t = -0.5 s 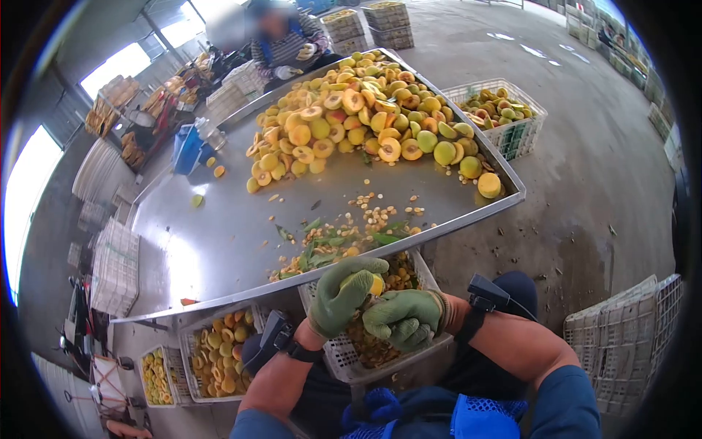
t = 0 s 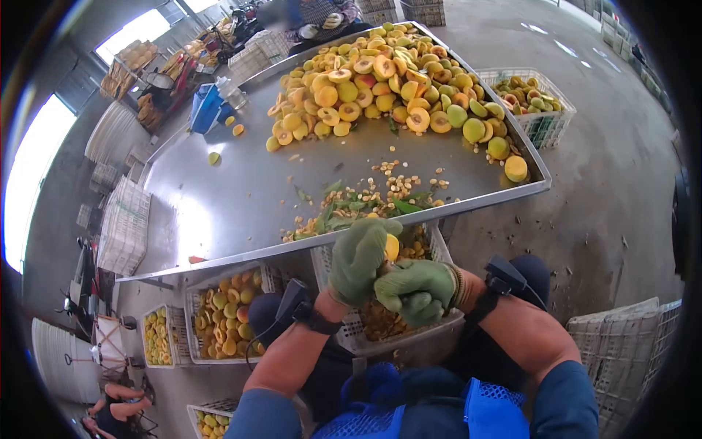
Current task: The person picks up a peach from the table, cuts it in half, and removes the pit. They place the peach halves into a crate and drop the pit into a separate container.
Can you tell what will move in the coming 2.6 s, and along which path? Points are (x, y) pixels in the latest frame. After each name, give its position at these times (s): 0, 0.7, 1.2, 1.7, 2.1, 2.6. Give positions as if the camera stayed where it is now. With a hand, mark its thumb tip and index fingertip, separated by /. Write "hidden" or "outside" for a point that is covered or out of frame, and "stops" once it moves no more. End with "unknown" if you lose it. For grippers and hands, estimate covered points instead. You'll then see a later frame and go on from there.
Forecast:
yellow peach half: (389, 248) (298, 249) hidden hidden hidden hidden
yellow peach half: hidden hidden hidden hidden (369, 197) (385, 190)
small pitting knife: (386, 270) (399, 261) (407, 255) (437, 257) (409, 209) (402, 211)
left hand: (379, 232)/(393, 230) (267, 224)/(308, 231) (250, 213)/(246, 211) (334, 123)/(324, 121) (370, 177)/(361, 176) (382, 169)/(382, 177)
right hand: (386, 281)/(393, 302) (400, 292)/(417, 291) (408, 271)/(411, 266) (432, 269)/(435, 268) (403, 219)/(408, 227) (396, 219)/(401, 225)

